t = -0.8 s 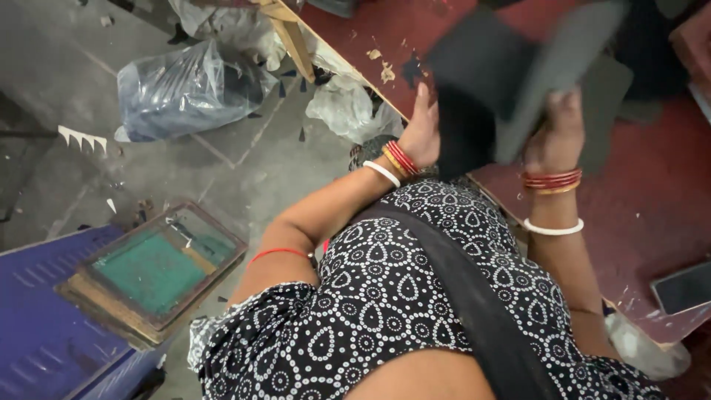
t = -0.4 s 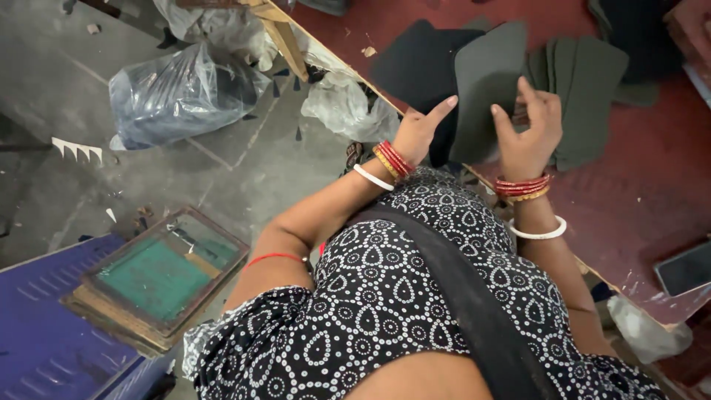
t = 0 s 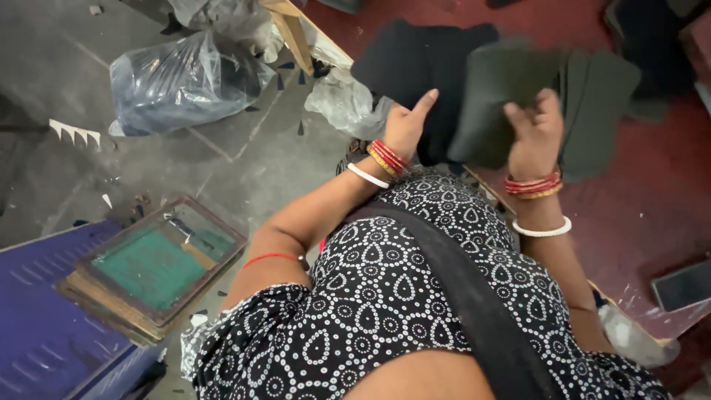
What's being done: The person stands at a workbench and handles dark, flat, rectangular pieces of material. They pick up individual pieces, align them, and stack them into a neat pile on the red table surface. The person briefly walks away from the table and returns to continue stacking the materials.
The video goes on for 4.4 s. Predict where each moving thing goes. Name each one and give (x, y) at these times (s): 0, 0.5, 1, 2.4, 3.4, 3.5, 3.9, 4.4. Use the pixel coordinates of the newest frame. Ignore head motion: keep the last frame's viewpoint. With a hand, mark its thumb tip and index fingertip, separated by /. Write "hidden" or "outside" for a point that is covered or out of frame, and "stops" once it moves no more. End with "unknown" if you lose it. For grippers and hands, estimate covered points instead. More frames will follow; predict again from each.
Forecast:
bunch of black and grey material pieces: (424, 80) (436, 81) (465, 86) (485, 109) (467, 90) (463, 92) hidden hidden
pile of dark grey material pieces: hidden (516, 88) (516, 88) (516, 88) (516, 88) (516, 88) (516, 88) (469, 90)
left hand: (433, 94)/(428, 121) (445, 92)/(438, 115) (470, 144)/(470, 128) (469, 123)/(472, 109) (461, 115)/(468, 100) (453, 112)/(463, 101) (430, 95)/(430, 92) (455, 106)/(447, 79)
right hand: (506, 110)/(526, 97) (543, 104)/(561, 103) (461, 134)/(487, 85) (547, 115)/(591, 83) (465, 134)/(479, 112) (480, 125)/(502, 98) (495, 115)/(526, 89) (474, 121)/(493, 95)

